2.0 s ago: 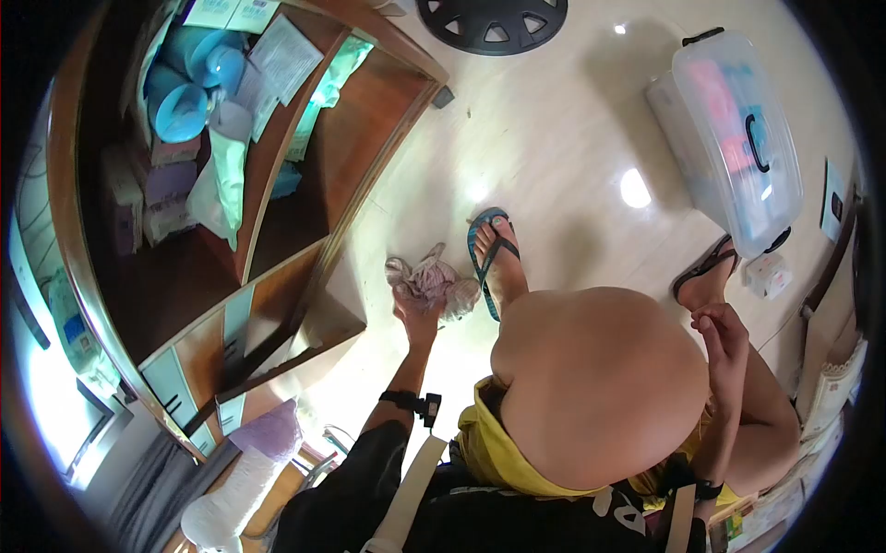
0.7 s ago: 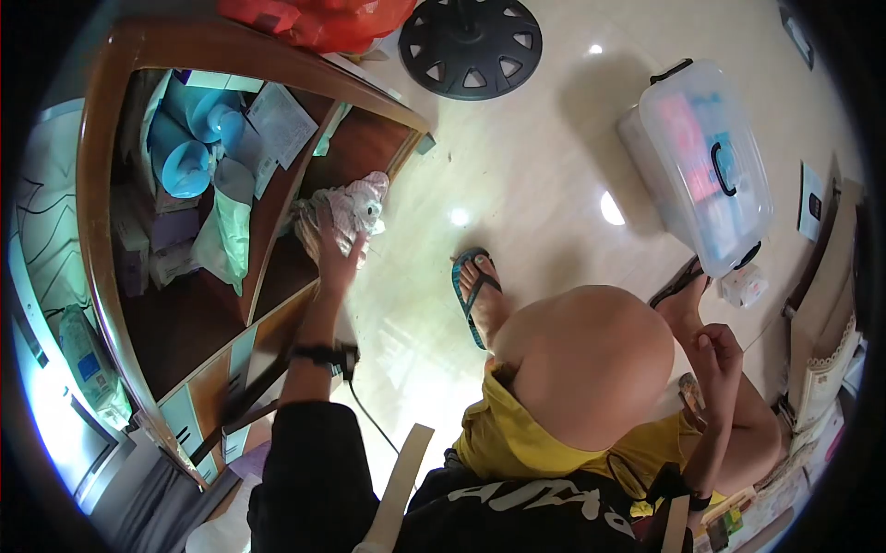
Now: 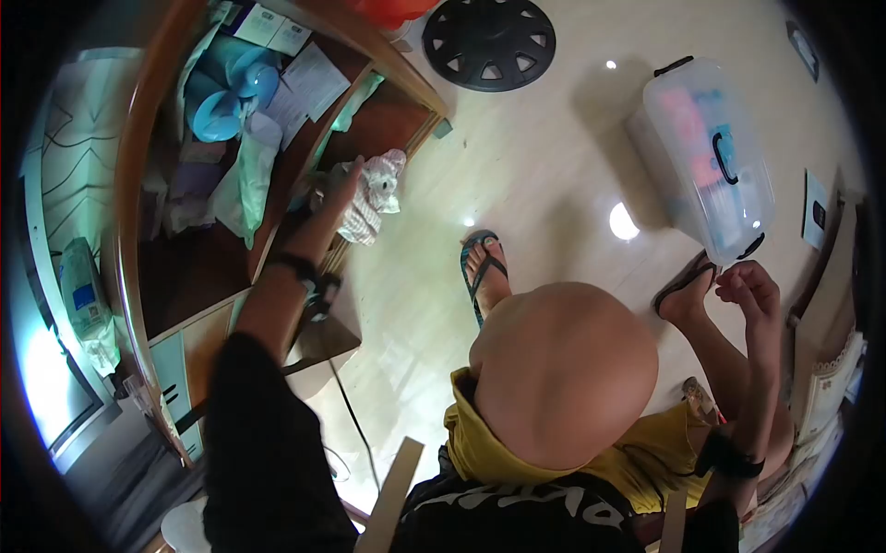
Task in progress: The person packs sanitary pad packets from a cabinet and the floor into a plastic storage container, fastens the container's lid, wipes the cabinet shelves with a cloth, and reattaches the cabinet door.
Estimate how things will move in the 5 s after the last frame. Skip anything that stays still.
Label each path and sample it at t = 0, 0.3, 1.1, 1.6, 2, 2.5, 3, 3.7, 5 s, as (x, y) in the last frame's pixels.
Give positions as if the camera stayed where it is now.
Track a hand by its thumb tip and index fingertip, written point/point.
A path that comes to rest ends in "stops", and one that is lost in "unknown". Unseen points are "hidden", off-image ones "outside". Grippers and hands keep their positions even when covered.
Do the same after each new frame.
pinkish-grey cleaning cloth: (365, 196) (361, 185) (345, 207) (340, 212) (405, 159) (599, 195) (720, 188) (725, 176) (725, 176)
wooden cabinet door with grey-green stripe: (307, 371) (307, 371) (307, 371) (307, 371) (307, 371) (307, 371) (307, 371) (230, 469) (188, 481)
left hand: (357, 165)/(333, 172) (379, 165)/(360, 159) (345, 169)/(337, 165) (344, 196)/(325, 182) (416, 148)/(394, 125) (597, 182)/(599, 149) (326, 343)/(329, 336) (211, 432)/(217, 423) (185, 416)/(184, 414)
right hand: (733, 276)/(728, 275) (707, 279)/(702, 279) (704, 280)/(701, 283) (707, 287)/(704, 294) (691, 293)/(686, 296) (586, 244)/(611, 171) (749, 172)/(745, 149) (212, 482)/(211, 438) (191, 175)/(204, 198)

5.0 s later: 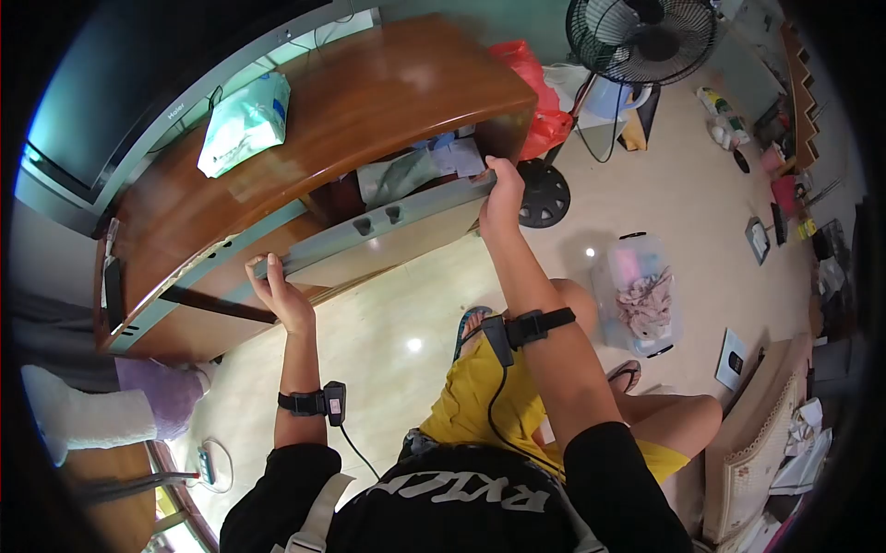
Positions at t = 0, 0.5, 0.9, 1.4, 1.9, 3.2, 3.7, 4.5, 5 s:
pinkish-grey cleaning cloth: (647, 303) (647, 303) (647, 303) (647, 303) (647, 303) (587, 285) (558, 275) (431, 233) (663, 314)
wooden cabinet door with grey-green stripe: (381, 241) (355, 236) (352, 228) (362, 225) (396, 212) (440, 196) stops
left hand: (267, 256)/(265, 255) (237, 254)/(235, 247) (258, 242)/(238, 252) (292, 265)/(288, 270) (329, 248)/(320, 257) (544, 260)/(544, 241) (572, 253)/(573, 235) (615, 149)/(607, 142) (653, 261)/(646, 252)
right hand: (492, 155)/(488, 164) (446, 139)/(442, 158) (447, 136)/(477, 132) (529, 138)/(524, 123) (532, 148)/(521, 119) (611, 298)/(613, 281) (504, 241)/(502, 190) (404, 261)/(408, 183) (684, 296)/(687, 292)

